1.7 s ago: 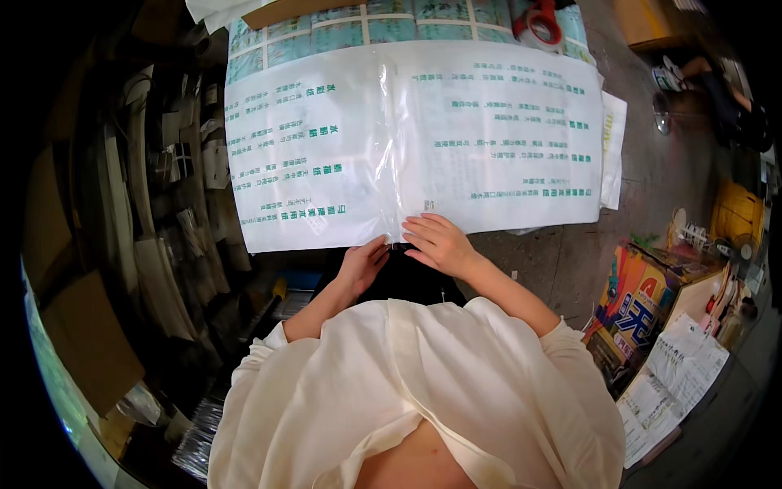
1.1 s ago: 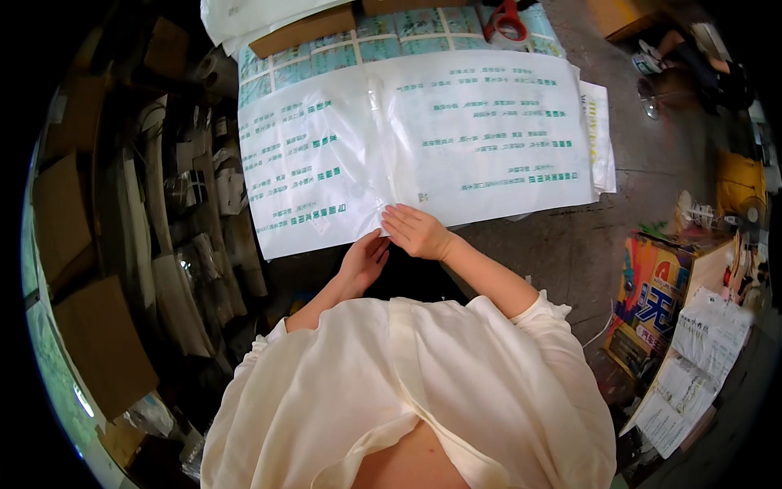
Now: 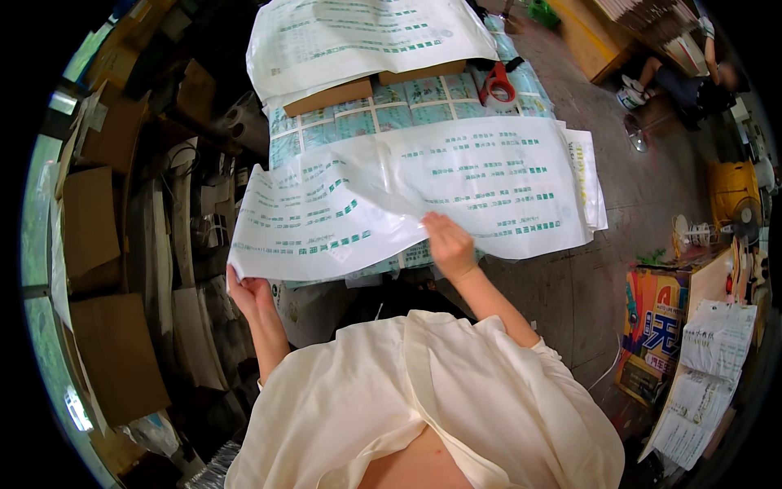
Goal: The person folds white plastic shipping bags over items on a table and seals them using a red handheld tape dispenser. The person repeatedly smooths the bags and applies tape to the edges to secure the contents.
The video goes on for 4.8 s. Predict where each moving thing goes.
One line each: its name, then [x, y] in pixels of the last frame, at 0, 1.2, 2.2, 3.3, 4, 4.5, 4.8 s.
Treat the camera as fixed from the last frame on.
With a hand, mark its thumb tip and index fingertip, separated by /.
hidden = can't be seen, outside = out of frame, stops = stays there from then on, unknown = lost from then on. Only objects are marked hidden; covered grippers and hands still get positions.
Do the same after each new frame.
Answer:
taped pair of white printed bags: [403, 196] [447, 175] [468, 163] [429, 163] [387, 193] [385, 197] [379, 186]
left hand: [228, 267]/[235, 256] [432, 34]/[411, 15] [521, 25]/[506, 30] [325, 131]/[339, 124] [286, 223]/[272, 209] [296, 147]/[291, 140] [283, 138]/[272, 142]
right hand: [435, 231]/[428, 219] [609, 233]/[617, 238] [604, 270]/[616, 256] [363, 283]/[362, 282] [480, 215]/[490, 195] [503, 201]/[517, 199] [511, 191]/[519, 195]

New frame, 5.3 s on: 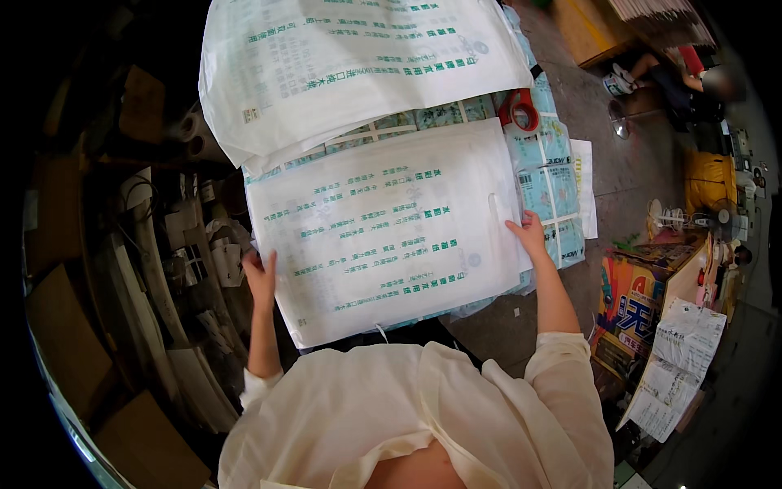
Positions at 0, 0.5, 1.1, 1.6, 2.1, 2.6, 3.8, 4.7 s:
taped pair of white printed bags: [389, 232] [390, 235] [403, 237] [394, 235] [468, 222] [605, 206] [582, 183] [598, 195]
white plastic bag with green print: [354, 61] [354, 61] [354, 61] [354, 61] [354, 61] [354, 61] [354, 61] [350, 34]
left hand: [270, 252]/[258, 252] [297, 291]/[291, 277] [338, 249]/[341, 244] [355, 270]/[342, 255] [458, 288]/[437, 257] [614, 257]/[606, 238] [447, 279]/[436, 272] [231, 121]/[233, 133]
right hand: [506, 223]/[524, 214] [490, 225]/[502, 207] [417, 268]/[431, 231] [452, 266]/[460, 250] [512, 289]/[519, 274] [599, 263]/[609, 247] [579, 149]/[582, 144] [412, 121]/[402, 133]

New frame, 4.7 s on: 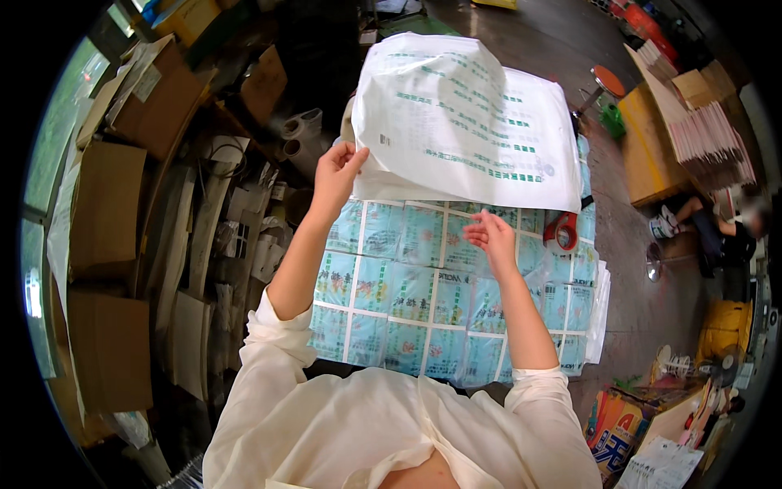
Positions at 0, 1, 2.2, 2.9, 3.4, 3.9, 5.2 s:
white plastic bag with green print: [464, 128] [403, 282] [406, 292] [406, 292] [406, 292] [406, 292] [376, 291]
white plastic bag with green print: hidden [461, 121] [458, 121] [607, 110] [539, 292] [528, 321] [517, 312]
left hand: [367, 150]/[363, 159] [286, 348]/[281, 341] [369, 201]/[355, 186] [366, 221]/[362, 217] [473, 317]/[465, 291] [435, 323]/[428, 319] [349, 325]/[329, 306]
right hand: [483, 213]/[472, 219] [503, 336]/[502, 336] [414, 182]/[394, 161] [670, 160]/[668, 158] [497, 379]/[498, 376] [534, 368]/[551, 362] [476, 349]/[486, 324]

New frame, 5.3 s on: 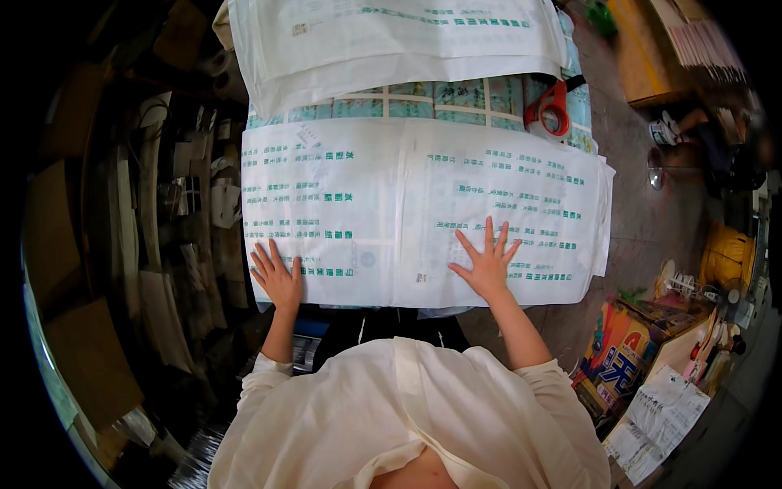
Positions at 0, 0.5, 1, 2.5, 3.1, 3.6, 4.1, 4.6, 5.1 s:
red tape dispenser: [549, 112] [549, 112] [549, 112] [549, 112] [542, 102] [579, 151] [468, 165] [443, 155] [436, 156]
right hand: [451, 266]/[458, 233] [455, 267]/[461, 235] [456, 267]/[461, 235] [500, 234]/[516, 213] [523, 104]/[534, 111] [605, 165]/[587, 158] [505, 169]/[482, 166] [473, 153]/[458, 161] [463, 148]/[448, 159]

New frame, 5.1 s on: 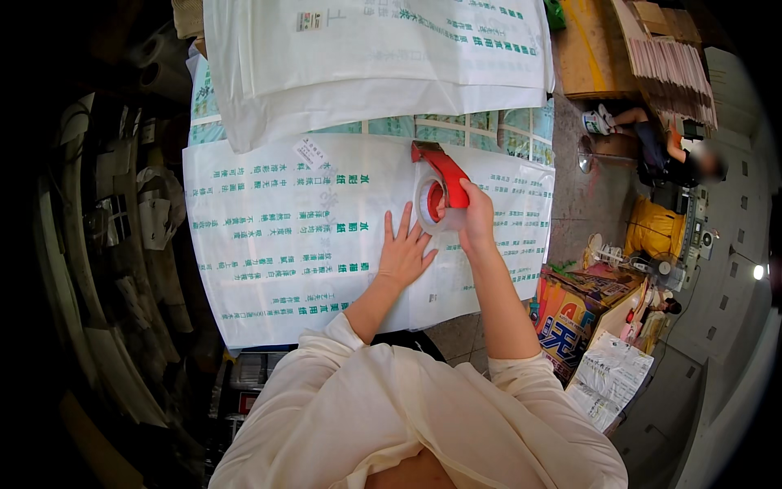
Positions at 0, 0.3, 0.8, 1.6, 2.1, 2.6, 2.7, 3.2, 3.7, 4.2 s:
red tape dispenser: [439, 187] [435, 182] [442, 178] [440, 190] [441, 196] [436, 281] [434, 324] [423, 367] [420, 359] [418, 359]
left hand: [436, 251]/[431, 227] [435, 252]/[432, 225] [395, 200]/[395, 189] [407, 141]/[400, 141] [406, 143]/[395, 140] [405, 142]/[393, 135] [404, 139]/[392, 132] [407, 133]/[394, 126] [445, 233]/[459, 202] [430, 278]/[435, 239]
right hand: [464, 179]/[448, 189] [455, 165]/[439, 177] [451, 150]/[434, 159] [441, 202]/[431, 213] [435, 202]/[425, 213] [434, 293]/[424, 303] [437, 335]/[428, 344] [427, 377]/[422, 384] [420, 363]/[413, 373] [419, 363]/[413, 371]

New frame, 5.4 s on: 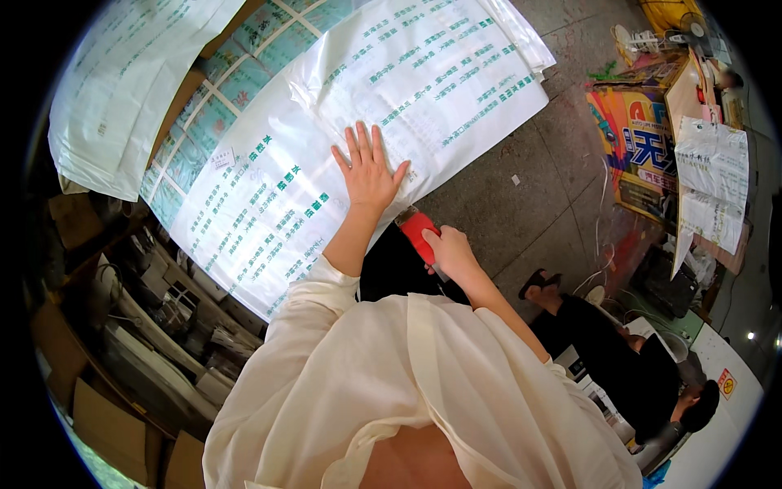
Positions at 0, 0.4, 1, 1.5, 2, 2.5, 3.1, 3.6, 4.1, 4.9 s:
red tape dispenser: [419, 237] [510, 273] [495, 74] outside stops
white plastic bag with green print: [257, 208] [257, 208] [257, 208] [257, 208] [257, 208] [257, 208] [257, 208] [259, 224] [226, 266] hidden
white plastic bag with green print: [422, 86] [422, 86] [422, 86] [422, 86] [422, 86] [422, 86] [422, 86] [409, 61] [343, 129] [282, 177]
left hand: [406, 163]/[373, 128] [405, 164]/[371, 130] [398, 167]/[371, 133] [370, 198]/[351, 183] [415, 162]/[376, 150] [415, 158]/[377, 147] [425, 179]/[391, 165] [386, 138]/[346, 132] [283, 220]/[248, 217] [279, 199]/[249, 187]
right hand: [425, 232]/[431, 248] [505, 273]/[514, 277] [488, 95]/[495, 86] outside [296, 70]/[303, 60] [280, 88]/[289, 75] [296, 123]/[269, 96] [382, 77]/[366, 48] [439, 118]/[421, 90] [339, 201]/[314, 182]

